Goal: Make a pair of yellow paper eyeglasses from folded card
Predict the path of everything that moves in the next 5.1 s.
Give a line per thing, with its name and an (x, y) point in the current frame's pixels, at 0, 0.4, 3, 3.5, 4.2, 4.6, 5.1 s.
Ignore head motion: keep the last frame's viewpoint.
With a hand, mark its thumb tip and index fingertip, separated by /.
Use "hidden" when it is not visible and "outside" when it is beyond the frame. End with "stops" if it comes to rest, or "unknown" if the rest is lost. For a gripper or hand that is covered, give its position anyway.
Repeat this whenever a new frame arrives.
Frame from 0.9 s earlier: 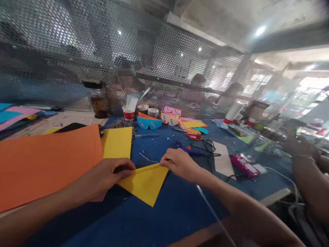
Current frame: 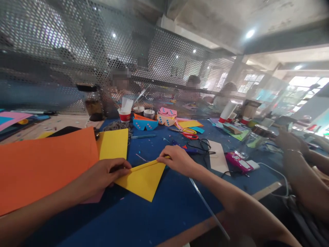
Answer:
left hand: (132, 169)/(129, 173) (133, 169)/(130, 173) (128, 172)/(128, 174) (123, 174)/(126, 178) (122, 185)/(130, 187) (131, 187)/(130, 193) (131, 188)/(129, 195)
right hand: (157, 160)/(159, 161) (159, 156)/(160, 159) (148, 191)/(150, 190) (145, 191)/(145, 191) (143, 186)/(144, 186) (144, 182)/(147, 179) (145, 180)/(150, 181)

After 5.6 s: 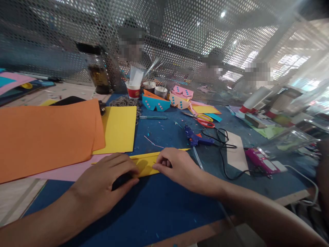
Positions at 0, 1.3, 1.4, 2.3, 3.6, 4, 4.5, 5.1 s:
left hand: (137, 175)/(137, 176) (135, 177)/(148, 173) (134, 177)/(148, 172) (137, 175)/(137, 176) (138, 170)/(138, 174) (137, 172)/(137, 174) (137, 181)/(146, 174) (138, 182)/(147, 176)
right hand: (153, 166)/(159, 167) (153, 165)/(159, 166) (153, 165)/(159, 164) (155, 171)/(159, 171) (158, 165)/(160, 166) (158, 165)/(161, 168) (158, 167)/(162, 171) (159, 168)/(164, 172)

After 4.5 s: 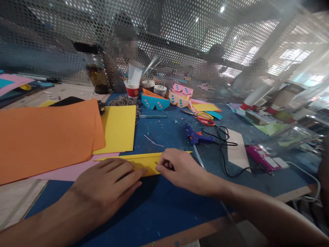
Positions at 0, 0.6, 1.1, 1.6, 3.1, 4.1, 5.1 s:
left hand: (137, 180)/(147, 173) (138, 181)/(147, 175) (139, 183)/(146, 177) (140, 182)/(146, 176) (140, 185)/(148, 176) (142, 186)/(148, 177) (142, 189)/(148, 176)
right hand: (158, 166)/(163, 170) (159, 166)/(164, 170) (159, 167)/(164, 171) (160, 168)/(164, 171) (159, 167)/(164, 170) (159, 166)/(163, 170) (161, 172)/(159, 166)

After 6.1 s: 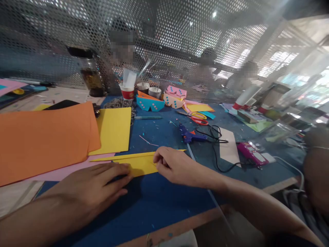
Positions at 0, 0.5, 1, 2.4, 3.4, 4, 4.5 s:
folded yellow card: (142, 164) (141, 163) (143, 163) (145, 148) (148, 149) (152, 154) (160, 133)
left hand: (125, 185)/(136, 182) (139, 170)/(137, 149) (136, 166)/(136, 157) (138, 154)/(133, 159) (140, 152)/(132, 161) (143, 158)/(139, 164) (119, 143)/(135, 138)
right hand: (160, 165)/(157, 165) (158, 168)/(155, 165) (153, 166)/(154, 161) (149, 150)/(154, 149) (150, 149)/(155, 146) (159, 136)/(161, 139) (183, 117)/(178, 121)

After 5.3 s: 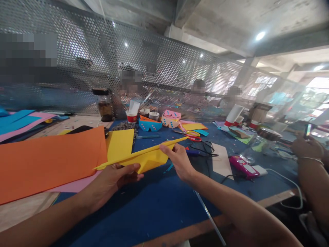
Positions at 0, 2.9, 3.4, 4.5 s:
folded yellow card: (148, 158) (126, 142) (112, 134) (116, 137)
red and yellow scissors: (191, 135) (202, 126) (163, 153) (151, 165)
left hand: (143, 166)/(141, 167) (128, 153)/(128, 152) (119, 143)/(117, 140) (120, 145)/(121, 144)
right hand: (158, 145)/(159, 148) (198, 131)/(203, 130) (159, 166)/(159, 161) (149, 174)/(153, 173)

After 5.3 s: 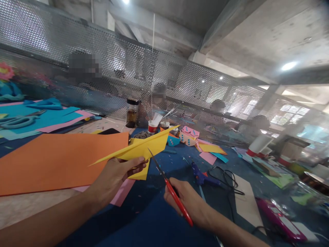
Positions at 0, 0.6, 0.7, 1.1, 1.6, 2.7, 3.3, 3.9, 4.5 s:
red and yellow scissors: (170, 187) (169, 186) (169, 186) (169, 187) (169, 187) (169, 187) (169, 186) (170, 189) (203, 157)
right hand: (168, 200)/(171, 199) (170, 198)/(170, 199) (169, 199)/(170, 200) (170, 199)/(171, 201) (171, 198)/(171, 203) (170, 191)/(174, 207) (171, 195)/(177, 210) (170, 202)/(173, 207) (200, 161)/(204, 161)

